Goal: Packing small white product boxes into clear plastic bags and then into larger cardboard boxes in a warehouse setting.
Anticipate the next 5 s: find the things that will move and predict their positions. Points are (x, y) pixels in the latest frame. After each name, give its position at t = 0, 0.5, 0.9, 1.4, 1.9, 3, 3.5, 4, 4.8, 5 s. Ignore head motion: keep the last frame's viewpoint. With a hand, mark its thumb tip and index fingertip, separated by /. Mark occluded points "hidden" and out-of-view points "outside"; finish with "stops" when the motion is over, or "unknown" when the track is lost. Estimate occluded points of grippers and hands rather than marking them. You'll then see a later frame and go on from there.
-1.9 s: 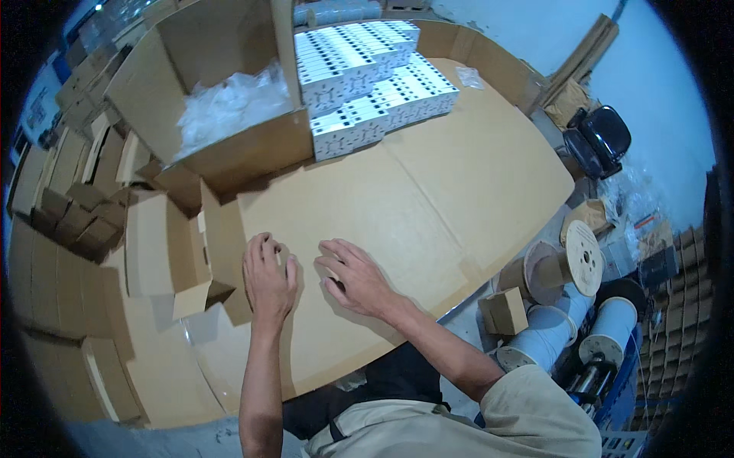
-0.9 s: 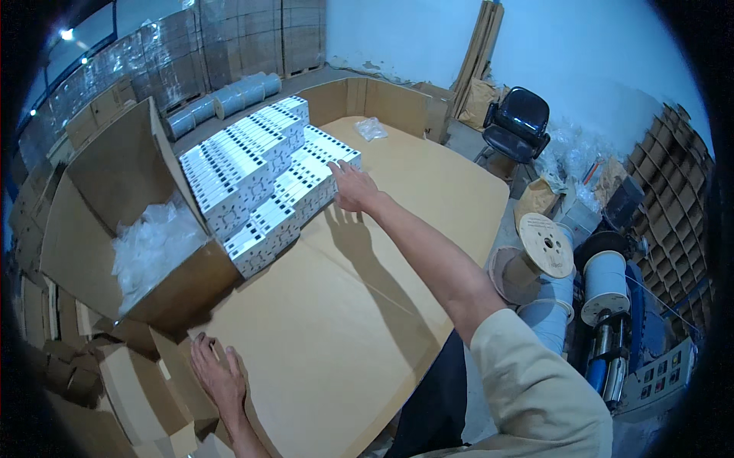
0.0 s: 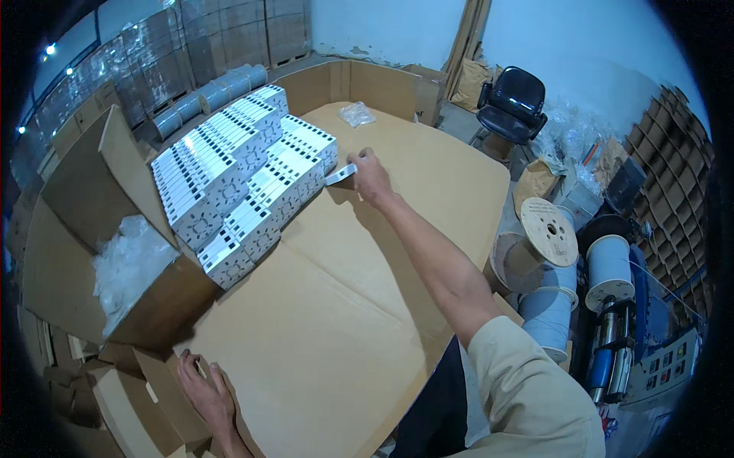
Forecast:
small white product box with red logo: (341, 175) (285, 268) (213, 357) (208, 341) (211, 342) (199, 352) stops
clear plastic bag: hidden hidden hidden hidden hidden (155, 227) (106, 190) (167, 343) (250, 385) (249, 385)
left hand: (212, 368)/(197, 359) (209, 366)/(198, 356) (196, 359)/(199, 354) (208, 361)/(195, 349) (212, 364)/(196, 351) (161, 233)/(154, 224) (98, 193)/(98, 194) (146, 352)/(138, 344) (218, 380)/(216, 374) (222, 382)/(216, 375)
right hand: (356, 174)/(347, 163) (297, 268)/(290, 251) (231, 354)/(217, 339) (236, 334)/(229, 315) (242, 333)/(228, 317) (252, 321)/(241, 310) (250, 320)/(240, 311) (254, 316)/(246, 308) (256, 384)/(245, 369) (259, 381)/(248, 366)

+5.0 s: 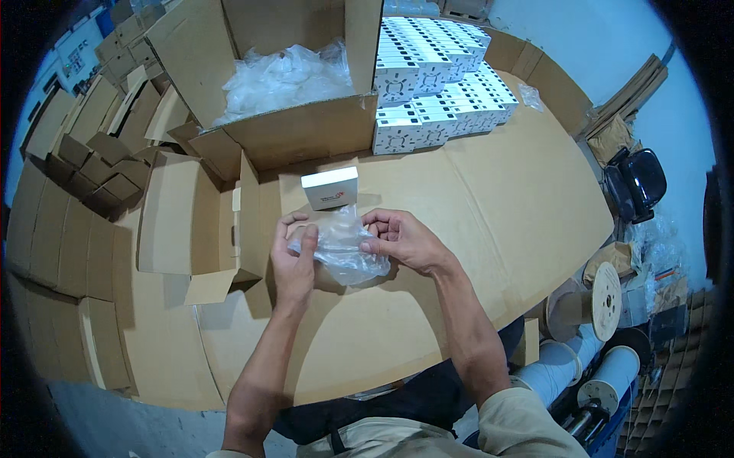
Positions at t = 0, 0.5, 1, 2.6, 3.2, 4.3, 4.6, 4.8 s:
clear plastic bag: (344, 248) (341, 235) (343, 229) (330, 243) (342, 236) (341, 251) stops
left hand: (319, 232)/(314, 223) (321, 231)/(317, 229) (316, 229)/(317, 239) (279, 220)/(290, 221) (343, 243)/(325, 217) (344, 247)/(328, 235) (347, 250)/(334, 235) (359, 259)/(336, 230)
right hand: (361, 250)/(355, 231) (369, 222)/(366, 220) (380, 199)/(374, 203) (352, 221)/(352, 232) (386, 197)/(379, 202) (360, 235)/(360, 229) (358, 241)/(355, 229) (348, 236)/(346, 226)

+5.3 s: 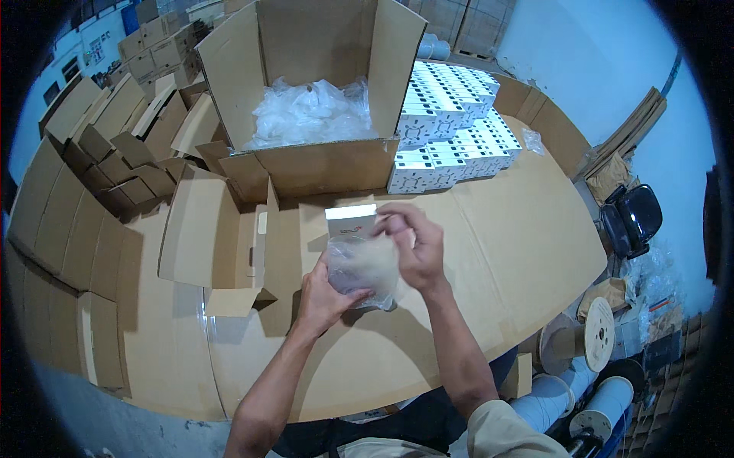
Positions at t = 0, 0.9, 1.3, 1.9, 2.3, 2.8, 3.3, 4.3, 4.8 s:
small white product box with red logo: (351, 221) (374, 199) (368, 207) (375, 222) (379, 230) (362, 249) (345, 245) (344, 268) (342, 256)
clear plastic bag: (362, 271) (358, 269) (356, 271) (356, 273) (357, 273) (358, 273) (344, 268) (344, 263) (342, 250)
left hand: (372, 292)/(348, 252) (369, 290)/(342, 249) (366, 289)/(339, 251) (366, 288)/(341, 251) (365, 288)/(343, 253) (368, 285)/(349, 255) (334, 252)/(334, 249) (311, 239)/(325, 231) (338, 248)/(325, 223)
right hand: (383, 225)/(376, 215) (400, 209)/(405, 195) (402, 215)/(410, 205) (404, 219)/(413, 212) (408, 221)/(417, 213) (388, 233)/(394, 227) (364, 249)/(359, 247) (364, 229)/(350, 231) (359, 244)/(351, 225)

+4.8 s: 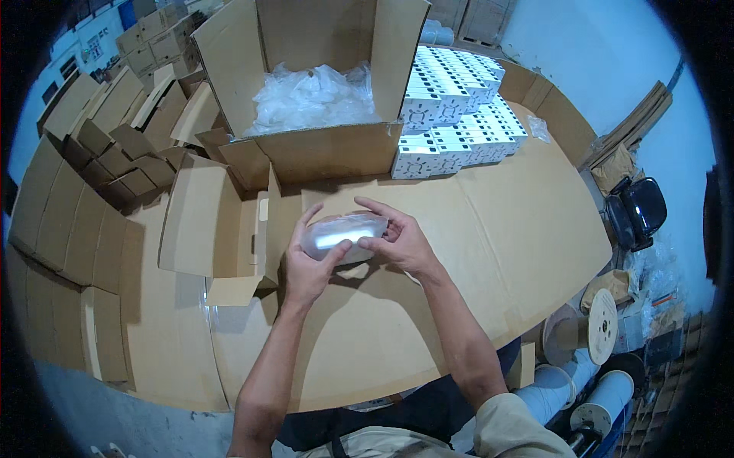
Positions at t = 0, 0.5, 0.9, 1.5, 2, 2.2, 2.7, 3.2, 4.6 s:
small white product box with red logo: (345, 243) (352, 247) (351, 247) (351, 248) (359, 245) (353, 246) (348, 246) (307, 188) (249, 181)
clear plastic bag: (345, 237) (347, 244) (348, 243) (344, 244) (355, 244) (352, 245) (348, 246) (303, 188) (247, 178)
left hand: (341, 234)/(328, 209) (341, 240)/(340, 236) (336, 232)/(329, 234) (336, 232)/(327, 234) (348, 249)/(350, 235) (348, 249)/(344, 230) (348, 247)/(340, 236) (346, 316)/(311, 275) (343, 341)/(319, 306)
right hand: (363, 230)/(354, 211) (369, 234)/(366, 232) (367, 231)/(366, 219) (365, 248)/(356, 231) (365, 247)/(357, 228) (365, 247)/(360, 229) (367, 245)/(364, 230) (338, 197)/(337, 183) (268, 173)/(268, 166)

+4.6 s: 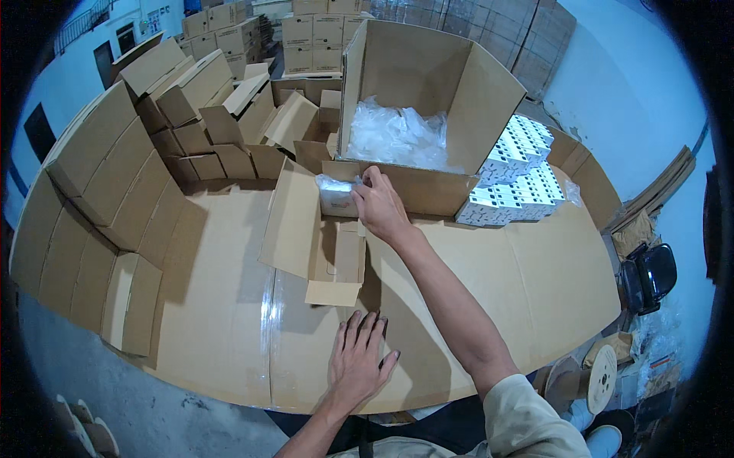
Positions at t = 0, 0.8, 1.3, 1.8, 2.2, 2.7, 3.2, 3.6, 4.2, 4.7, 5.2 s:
small white product box with red logo: hidden hidden (540, 205) (540, 205) (544, 208) (546, 222) (504, 241) (434, 251) (423, 237) (422, 244) (433, 241)
left hand: (396, 354)/(382, 320) (406, 321)/(401, 289) (417, 267)/(417, 242) (410, 269)/(414, 244) (409, 270)/(413, 245) (413, 269)/(416, 245) (417, 266)/(416, 244) (411, 239)/(412, 240) (401, 249)/(398, 232) (399, 256)/(395, 240) (429, 221)/(422, 212)
right hand: (356, 194)/(355, 188) (413, 239)/(410, 228) (526, 243)/(522, 236) (551, 222)/(561, 200) (551, 219)/(557, 199) (556, 230)/(557, 218) (515, 248)/(518, 235) (447, 258)/(448, 243) (434, 254)/(444, 239) (435, 258)/(442, 240) (449, 257)/(452, 238)

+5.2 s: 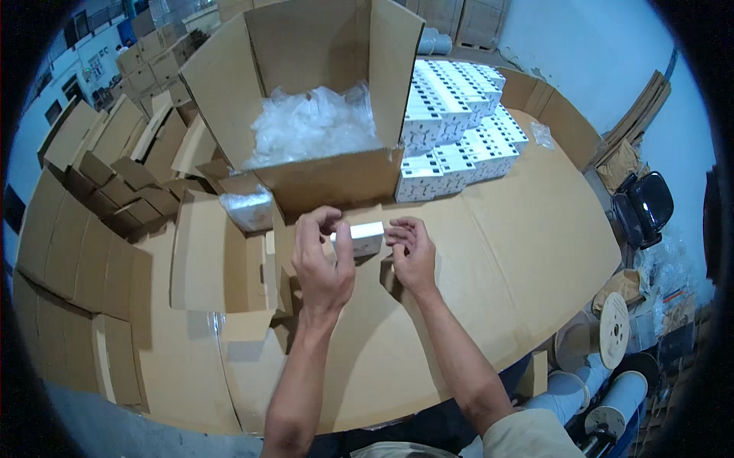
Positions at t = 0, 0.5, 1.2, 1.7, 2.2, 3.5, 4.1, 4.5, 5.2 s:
clear plastic bag: hidden hidden hidden (350, 106) (348, 95) (372, 279) (359, 288) (355, 284) (364, 292)
left hand: (338, 221)/(331, 210) (332, 91)/(331, 85) (356, 132)/(353, 122) (352, 87)/(342, 89) (343, 67)/(337, 71) (360, 316)/(362, 312) (352, 290)/(347, 285) (338, 274)/(332, 279) (324, 273)/(331, 278)
right hand: (398, 244)/(397, 222) (400, 244)/(396, 232) (395, 247)/(391, 237) (396, 247)/(392, 237) (393, 245)/(390, 238) (379, 283)/(382, 271) (377, 286)/(377, 274) (380, 283)/(383, 268) (406, 259)/(403, 254)

